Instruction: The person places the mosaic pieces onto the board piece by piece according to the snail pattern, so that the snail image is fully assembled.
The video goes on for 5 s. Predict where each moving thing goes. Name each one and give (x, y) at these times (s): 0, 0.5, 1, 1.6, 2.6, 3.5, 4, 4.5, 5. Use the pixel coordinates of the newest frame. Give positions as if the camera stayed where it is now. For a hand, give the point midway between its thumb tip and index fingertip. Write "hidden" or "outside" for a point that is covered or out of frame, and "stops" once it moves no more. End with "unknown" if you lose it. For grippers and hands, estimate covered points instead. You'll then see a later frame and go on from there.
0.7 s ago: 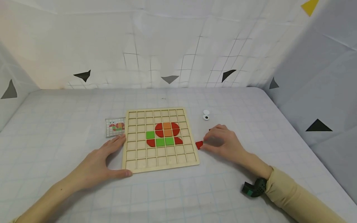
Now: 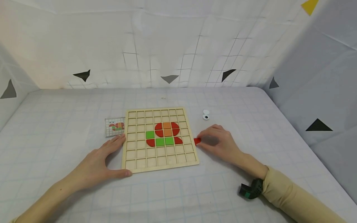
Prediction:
red quarter-circle mosaic piece: (197, 141) (197, 139) (196, 136) (194, 130) (154, 127) (151, 127) stops
right hand: (202, 142) (204, 141) (199, 137) (197, 131) (156, 127) (156, 126) (155, 127) (158, 125) (199, 123)

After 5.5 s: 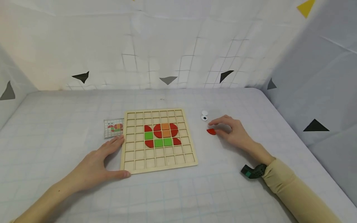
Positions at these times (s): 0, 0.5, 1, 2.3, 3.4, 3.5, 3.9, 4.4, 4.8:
red quarter-circle mosaic piece: (211, 131) (207, 131) (207, 130) (156, 130) (139, 129) stops
right hand: (217, 128) (213, 131) (214, 131) (161, 130) (144, 129) (144, 129) (144, 129) (152, 126) (186, 119)

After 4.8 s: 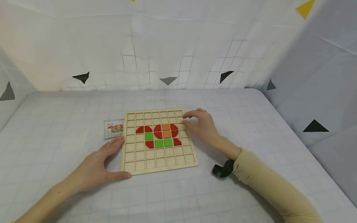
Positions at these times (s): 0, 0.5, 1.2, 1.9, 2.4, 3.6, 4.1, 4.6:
round white eye piece: (204, 119) (204, 118) (203, 119) (202, 119) (201, 120) (157, 119) (148, 120) (147, 121)
right hand: (186, 120) (208, 118) (206, 119) (206, 120) (206, 120) (161, 119) (150, 120) (150, 121)

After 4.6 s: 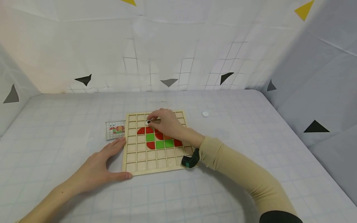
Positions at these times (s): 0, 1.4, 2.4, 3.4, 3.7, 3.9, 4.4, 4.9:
round white eye piece: (205, 114) hidden (203, 114) (202, 115) (203, 115) (202, 115) (185, 117) (154, 117)
right hand: (151, 123) (195, 114) (210, 112) (207, 115) (207, 115) (207, 115) (189, 116) (158, 117)

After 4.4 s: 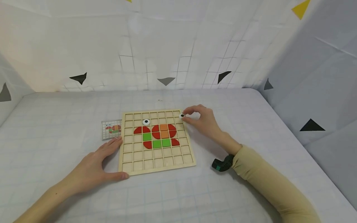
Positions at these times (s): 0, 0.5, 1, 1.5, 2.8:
round white eye piece: (182, 116) (151, 116) (138, 121) stops
right hand: (187, 115) (155, 117) (141, 121) (140, 122) (188, 121)

